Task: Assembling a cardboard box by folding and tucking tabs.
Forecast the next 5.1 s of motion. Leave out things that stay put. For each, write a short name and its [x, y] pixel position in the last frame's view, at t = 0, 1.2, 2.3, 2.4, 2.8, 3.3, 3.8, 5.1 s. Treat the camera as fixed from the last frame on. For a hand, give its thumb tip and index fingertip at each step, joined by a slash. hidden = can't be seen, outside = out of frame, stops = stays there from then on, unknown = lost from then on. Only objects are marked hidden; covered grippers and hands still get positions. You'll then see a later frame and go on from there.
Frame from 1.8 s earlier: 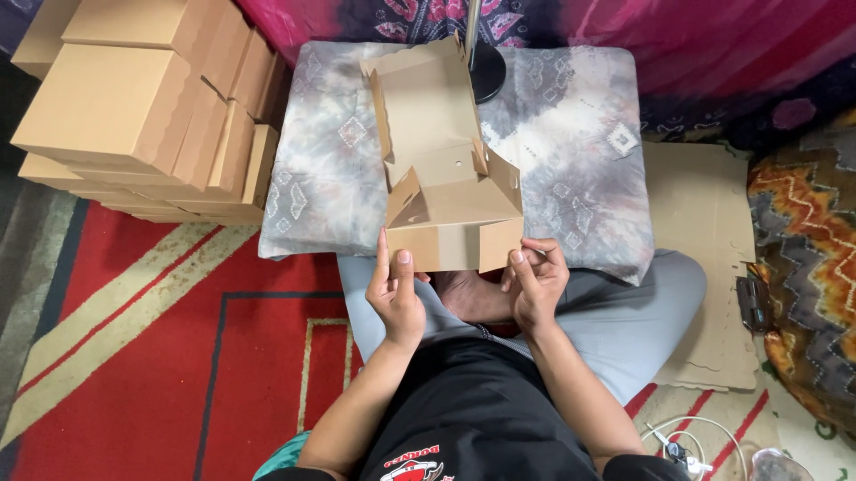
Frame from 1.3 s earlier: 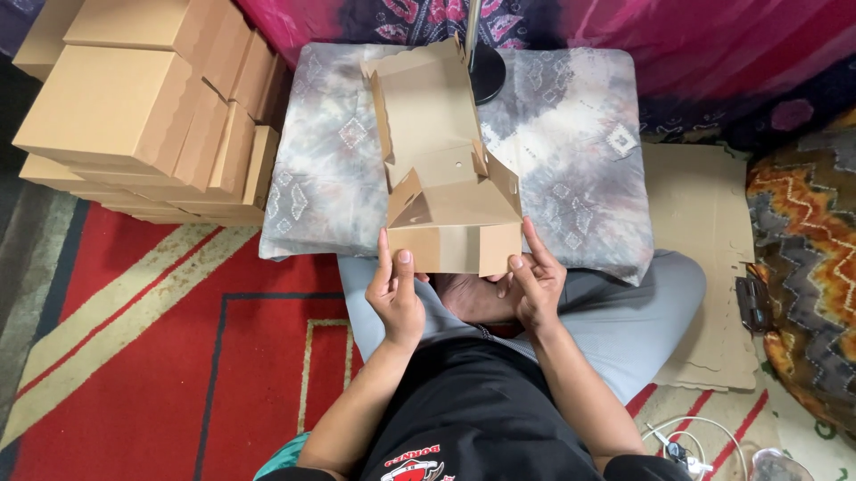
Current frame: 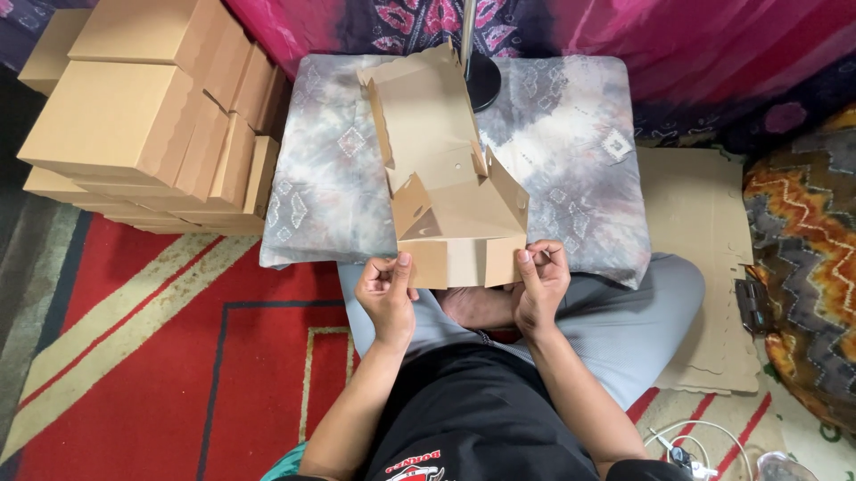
unfolded brown cardboard box: [445, 187] [442, 184] [465, 190] [462, 189] [472, 185] [467, 188] [461, 190] [467, 197]
left hand: [404, 254]/[403, 273] [408, 253]/[388, 225] [422, 252]/[409, 227] [422, 250]/[410, 226] [418, 251]/[407, 231] [418, 245]/[415, 254] [415, 242]/[411, 256] [411, 246]/[421, 250]
right hand: [526, 251]/[534, 250] [526, 254]/[510, 238] [527, 264]/[535, 256] [525, 268]/[531, 257] [533, 253]/[525, 251] [519, 252]/[518, 254] [517, 253]/[515, 251] [526, 251]/[521, 264]

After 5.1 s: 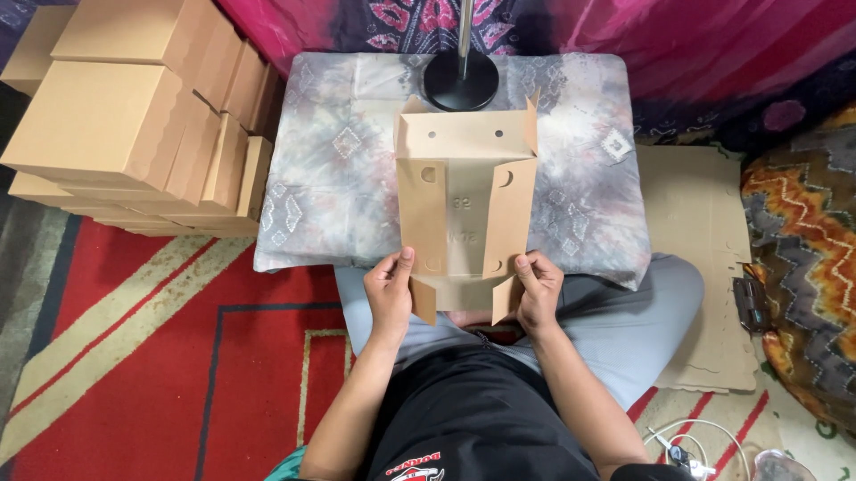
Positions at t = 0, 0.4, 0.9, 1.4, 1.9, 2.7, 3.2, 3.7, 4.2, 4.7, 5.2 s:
left hand: [409, 250]/[419, 254] [420, 250]/[419, 243] [415, 250]/[422, 265] [413, 250]/[411, 235] [412, 250]/[416, 249] [416, 249]/[414, 251] [414, 247]/[413, 261] [419, 251]/[416, 252] [412, 249]/[415, 265] [416, 251]/[416, 260] [416, 251]/[415, 271]
right hand: [526, 253]/[520, 267] [517, 248]/[514, 245] [532, 248]/[522, 258] [525, 246]/[521, 238] [528, 246]/[521, 256] [526, 246]/[520, 251] [524, 247]/[518, 264] stops

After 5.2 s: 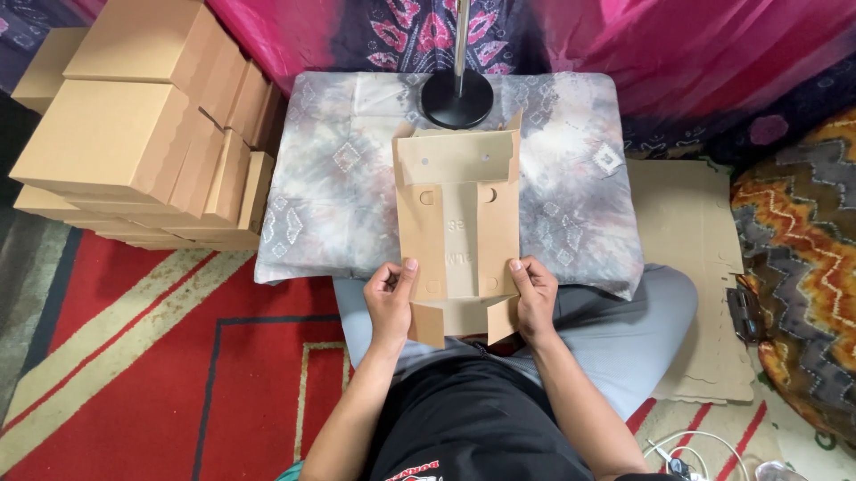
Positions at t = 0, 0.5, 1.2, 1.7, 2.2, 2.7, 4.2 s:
unfolded brown cardboard box: [457, 220] [454, 228] [455, 232] [460, 236] [460, 238] [456, 237] [455, 246]
left hand: [413, 262]/[412, 282] [413, 264]/[412, 274] [409, 267]/[412, 280] [415, 262]/[416, 260] [411, 262]/[414, 261] [410, 260]/[417, 275] [410, 266]/[416, 269]

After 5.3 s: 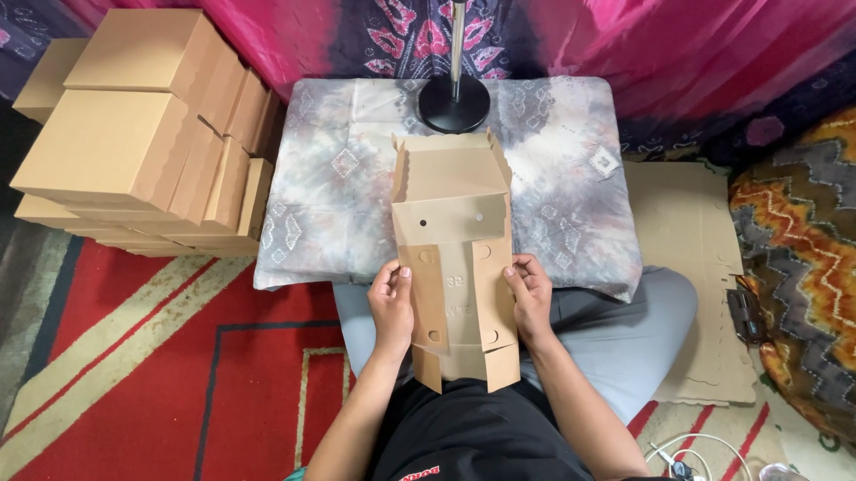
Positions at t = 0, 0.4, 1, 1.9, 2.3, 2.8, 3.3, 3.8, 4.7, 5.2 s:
left hand: [406, 266]/[412, 260] [397, 267]/[408, 282] [404, 263]/[407, 258] [404, 258]/[411, 255] [405, 261]/[405, 252] [401, 262]/[407, 262] [405, 263]/[413, 272] [407, 264]/[411, 289] [405, 263]/[407, 295] [405, 263]/[406, 249]
right hand: [512, 267]/[510, 265] [519, 261]/[512, 271] [513, 261]/[509, 262] [510, 262]/[509, 259] [514, 262]/[510, 263] [516, 261]/[512, 270] [515, 259]/[512, 263] [519, 260]/[517, 269] [522, 260]/[521, 280] [515, 262]/[510, 251]

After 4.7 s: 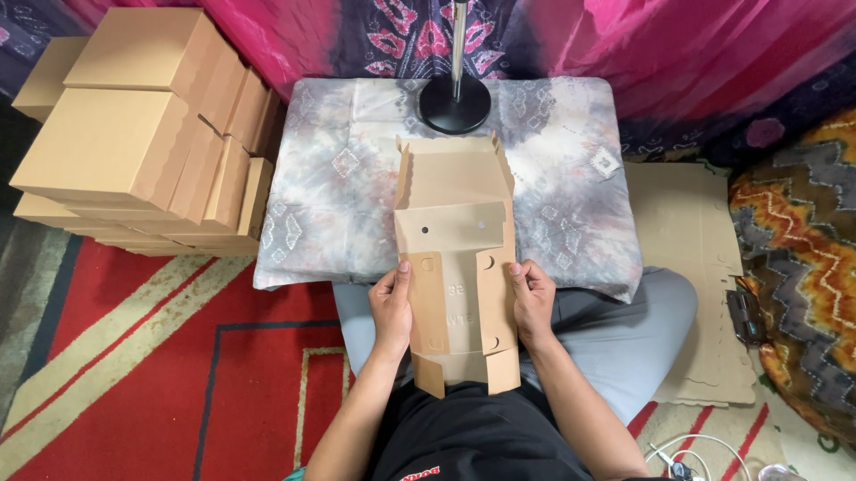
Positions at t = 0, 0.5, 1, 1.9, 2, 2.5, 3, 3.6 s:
unfolded brown cardboard box: [456, 263] [457, 262] [452, 255] [453, 174] [457, 162] [464, 150] [472, 154] [474, 157]
left hand: [406, 263]/[407, 296] [406, 264]/[406, 250] [389, 229]/[406, 224] [384, 123]/[393, 147] [391, 111]/[397, 132] [408, 87]/[419, 107] [411, 100]/[415, 126] [416, 101]/[422, 110]
right hand: [523, 261]/[522, 281] [516, 263]/[510, 252] [516, 248]/[512, 228] [516, 127]/[519, 139] [515, 105]/[512, 113] [514, 87]/[513, 95] [527, 99]/[523, 100] [529, 99]/[527, 93]

